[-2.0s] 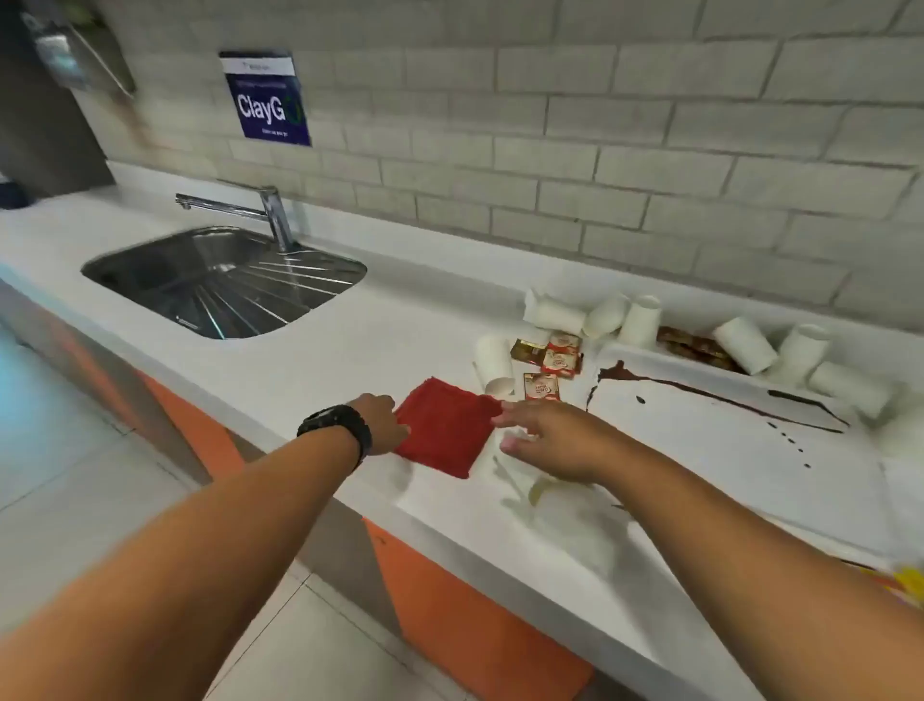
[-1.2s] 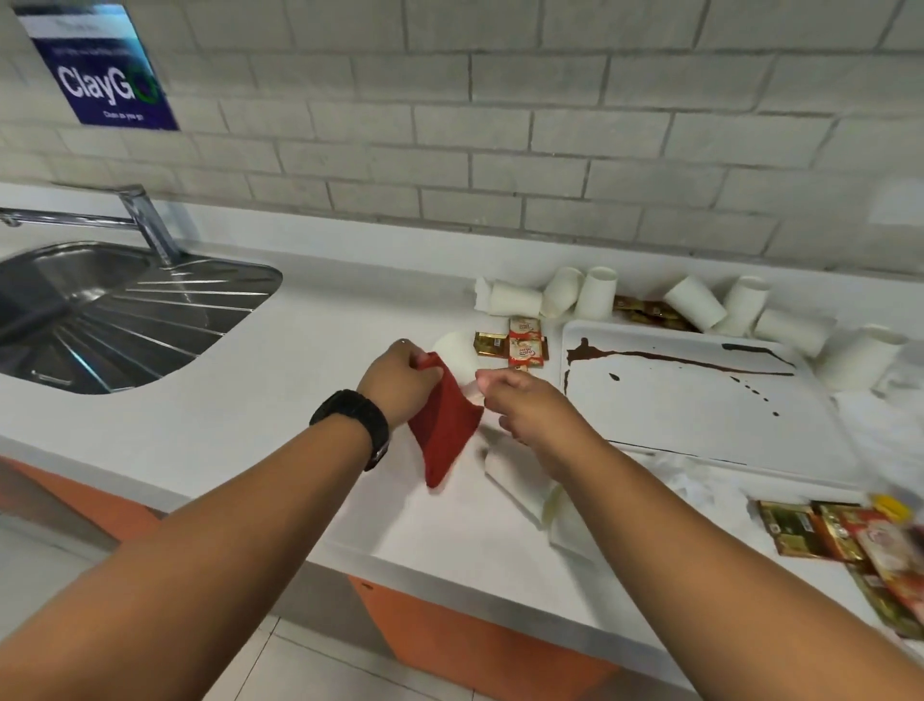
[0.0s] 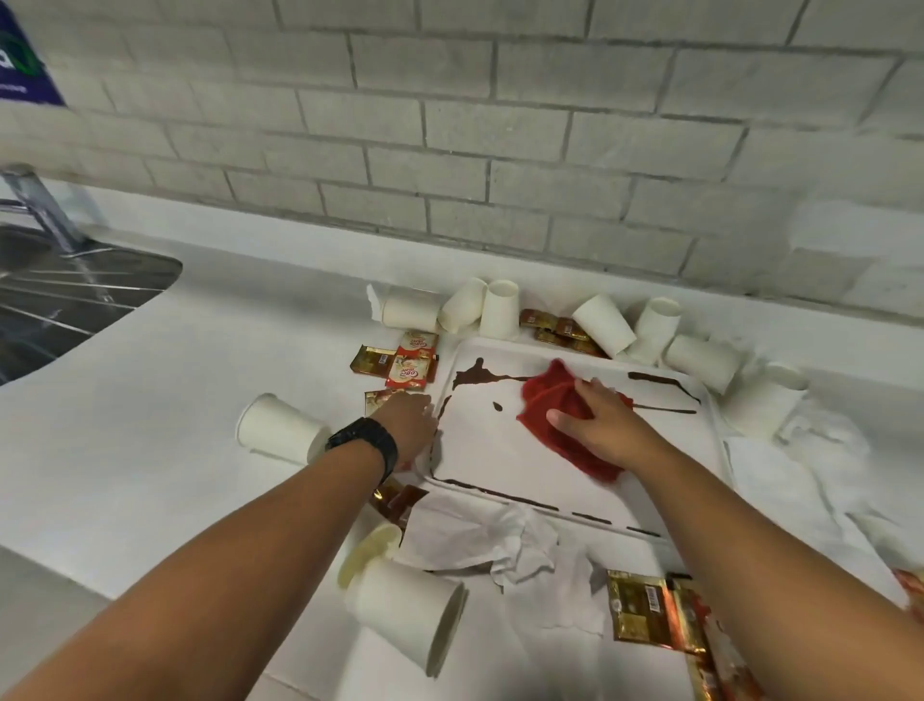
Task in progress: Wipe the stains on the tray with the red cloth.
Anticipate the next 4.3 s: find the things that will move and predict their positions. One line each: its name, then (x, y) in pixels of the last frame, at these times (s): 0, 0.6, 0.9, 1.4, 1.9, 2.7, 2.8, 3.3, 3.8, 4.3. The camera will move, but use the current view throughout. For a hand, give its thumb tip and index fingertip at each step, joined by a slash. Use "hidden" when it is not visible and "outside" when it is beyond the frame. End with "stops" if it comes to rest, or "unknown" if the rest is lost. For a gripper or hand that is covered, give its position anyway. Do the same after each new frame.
red cloth: (570, 419) (579, 412) (547, 408) (564, 399) (512, 380) (510, 401) (510, 404) (504, 423) (505, 432) (485, 442)
left hand: (434, 416)/(428, 403) (433, 391)/(447, 372) (434, 391)/(448, 371) (431, 387)/(446, 370) (431, 387)/(448, 369) (432, 397)/(450, 375) stops
right hand: (544, 411)/(562, 385) (516, 392)/(552, 364) (493, 394)/(501, 364) (524, 381)/(525, 357) (469, 349)/(474, 341) (467, 389)/(448, 378) (467, 393)/(446, 386) (461, 411)/(450, 438) (444, 421)/(475, 385) (449, 430)/(431, 413)

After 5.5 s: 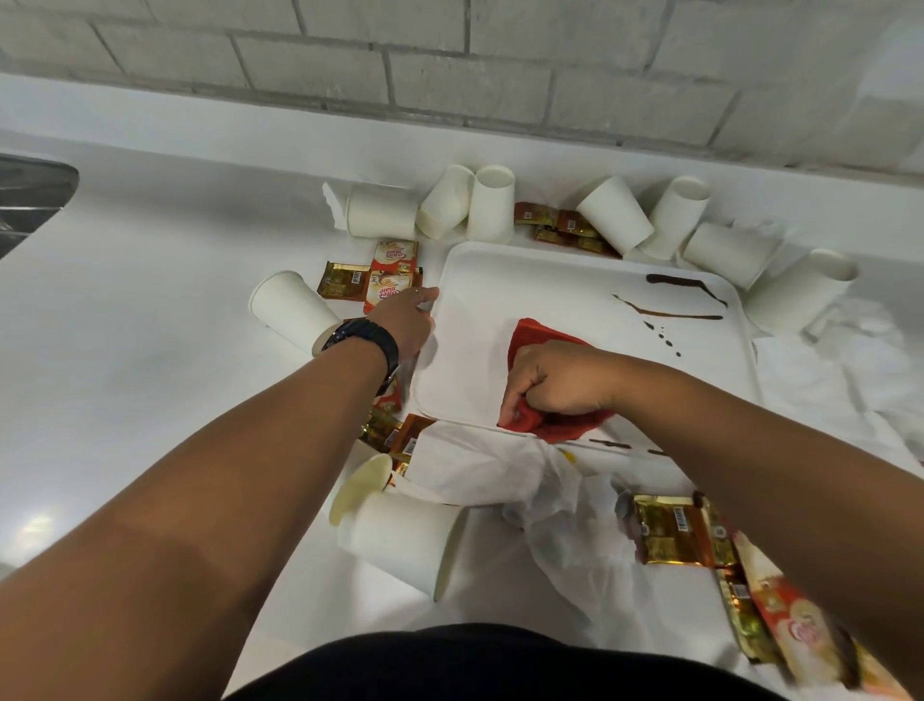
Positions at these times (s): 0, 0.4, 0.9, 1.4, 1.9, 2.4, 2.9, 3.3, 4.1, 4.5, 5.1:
red cloth: (552, 379) (629, 390) (674, 387) (641, 397) (713, 405) (659, 375) (653, 392) (714, 391) (672, 377) (620, 386) (728, 316)
left hand: (426, 312)/(436, 286) (429, 314)/(436, 287) (434, 314)/(438, 288) (435, 316)/(440, 289) (431, 318)/(438, 293) (567, 423)/(557, 334) (540, 426)/(550, 333) stops
right hand: (536, 397)/(498, 421) (614, 411)/(585, 438) (663, 354)/(622, 354) (635, 433)/(583, 418) (741, 447)/(685, 447) (652, 342)/(632, 305) (674, 440)/(620, 424) (743, 427)/(692, 407) (673, 406)/(643, 378) (611, 411)/(586, 378) (751, 309)/(759, 291)

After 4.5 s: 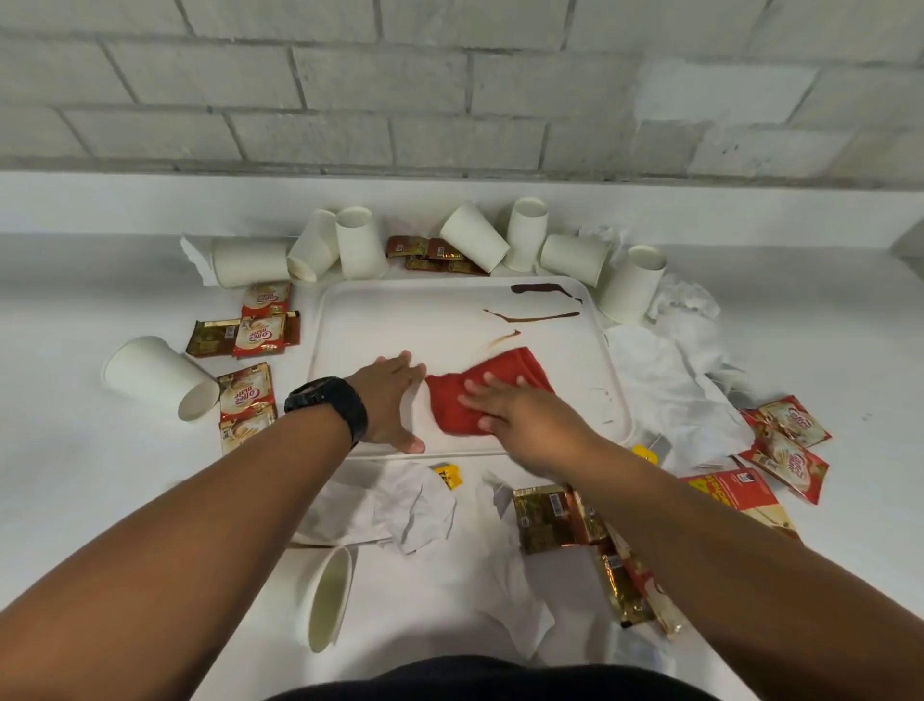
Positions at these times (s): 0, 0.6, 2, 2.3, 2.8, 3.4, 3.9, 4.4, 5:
red cloth: (488, 390) (567, 313) (543, 311) (554, 282) (558, 289) (510, 283) (556, 258) (543, 302) (520, 308)
right hand: (482, 415)/(458, 389) (581, 304)/(587, 287) (512, 335)/(525, 305) (567, 298)/(558, 269) (540, 299)/(546, 284) (500, 287)/(504, 274) (554, 266)/(546, 264) (505, 286)/(509, 283) (505, 306)/(499, 293)

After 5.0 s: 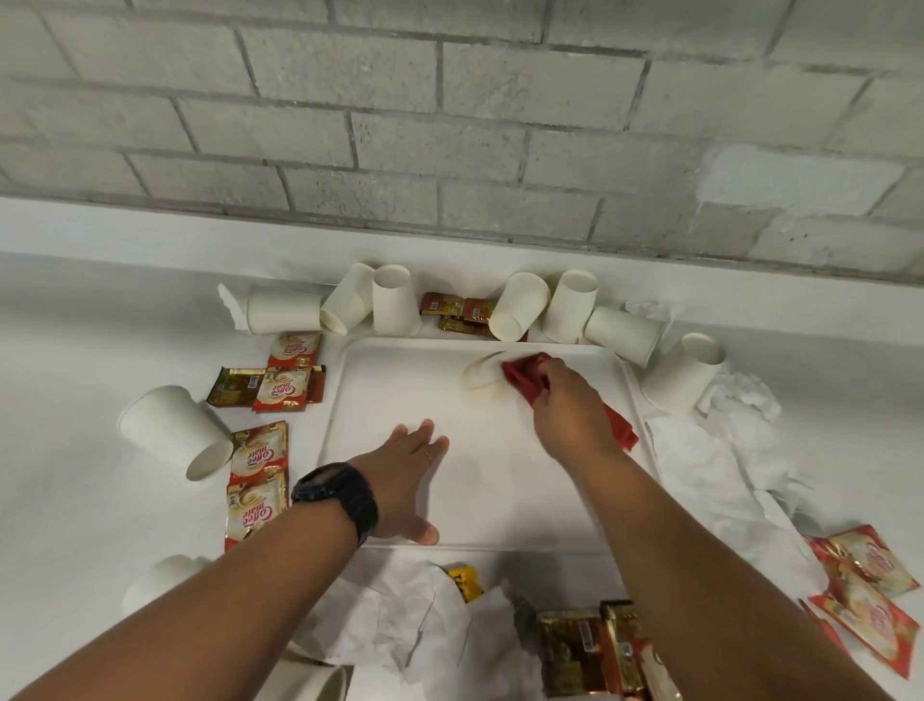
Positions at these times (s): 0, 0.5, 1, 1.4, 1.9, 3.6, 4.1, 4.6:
red cloth: (556, 390) (495, 388) (524, 399) (527, 424) (470, 381) (396, 405) (398, 467) (413, 434)
left hand: (436, 531)/(446, 428) (434, 533)/(446, 429) (434, 532)/(445, 430) (421, 512)/(395, 410) (398, 518)/(370, 420) (341, 369)/(335, 377) (342, 371)/(335, 375) (337, 365)/(325, 378)
right hand: (541, 387)/(534, 371) (460, 387)/(453, 372) (482, 397)/(481, 347) (485, 435)/(471, 400) (429, 371)/(424, 341) (350, 408)/(330, 393) (397, 458)/(368, 458) (381, 457)/(354, 452)

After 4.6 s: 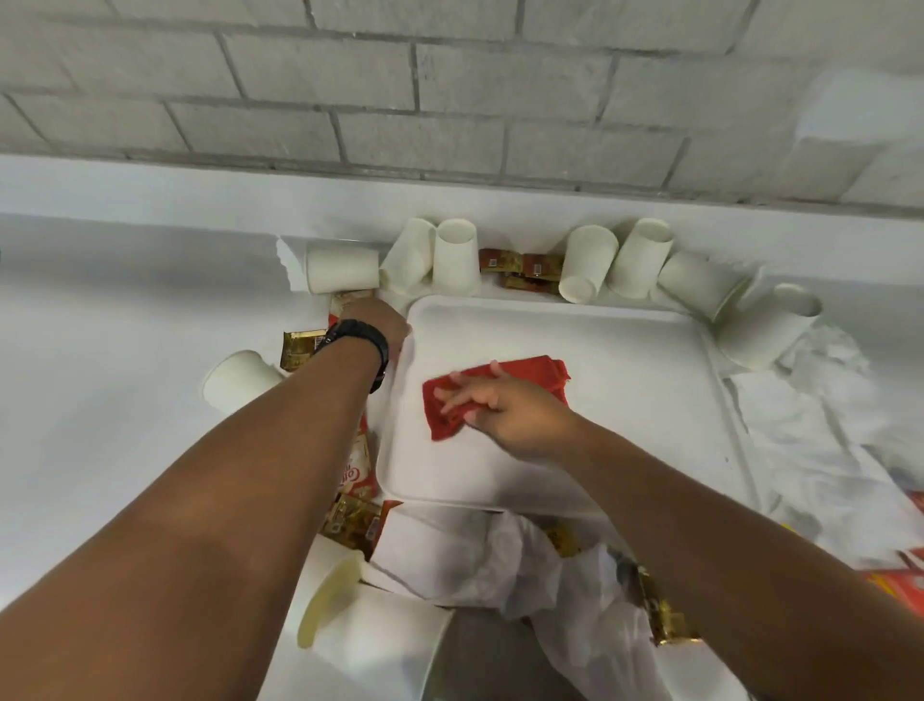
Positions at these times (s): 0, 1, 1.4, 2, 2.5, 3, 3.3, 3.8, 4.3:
red cloth: (495, 393) (632, 375) (660, 465) (657, 393) (637, 467) (618, 353) (598, 404) (644, 348) (545, 391)
left hand: (402, 325)/(389, 338) (603, 476)/(555, 367) (605, 478)/(556, 369) (608, 477)/(561, 369) (605, 480)/(558, 371) (604, 481)/(559, 371) (605, 478)/(557, 368) (518, 484)/(464, 379) (509, 478)/(454, 373)
right hand: (464, 417)/(437, 412) (674, 396)/(662, 361) (721, 486)/(704, 466) (703, 400)/(687, 389) (696, 501)/(654, 464) (660, 369)/(650, 353) (642, 422)/(631, 393) (672, 340)/(667, 349) (544, 411)/(528, 381)

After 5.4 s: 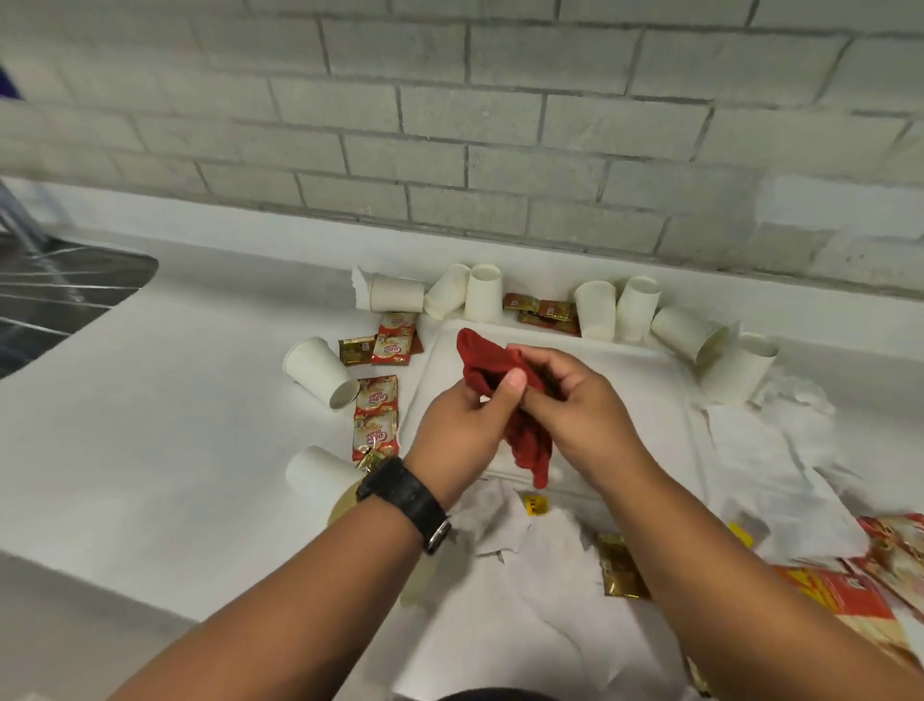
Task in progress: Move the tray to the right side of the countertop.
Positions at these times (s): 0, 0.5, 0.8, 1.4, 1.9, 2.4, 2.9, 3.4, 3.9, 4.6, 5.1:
red cloth: (508, 397) (307, 380) (206, 425) (196, 463) (207, 488) (159, 480) (159, 480) (159, 480) (159, 480) hidden hidden
white plastic tray: (563, 412) (563, 412) (563, 412) (563, 412) (563, 412) (563, 412) (563, 412) (543, 410) (573, 424) outside outside
left hand: (532, 362)/(531, 379) (184, 338)/(207, 349) (94, 406)/(132, 396) (63, 433)/(75, 439) (99, 429)/(108, 404) (306, 376)/(319, 363) (409, 397)/(397, 393) (411, 393)/(397, 401) (401, 387)/(404, 399) (826, 480)/(771, 473) outside/(885, 450)
right hand: (509, 376)/(504, 346) (265, 340)/(260, 330) (114, 378)/(107, 385) (133, 410)/(116, 422) (178, 418)/(217, 396) (344, 374)/(337, 374) (660, 423)/(665, 424) (708, 458)/(702, 450) (799, 470)/(780, 463) outside outside

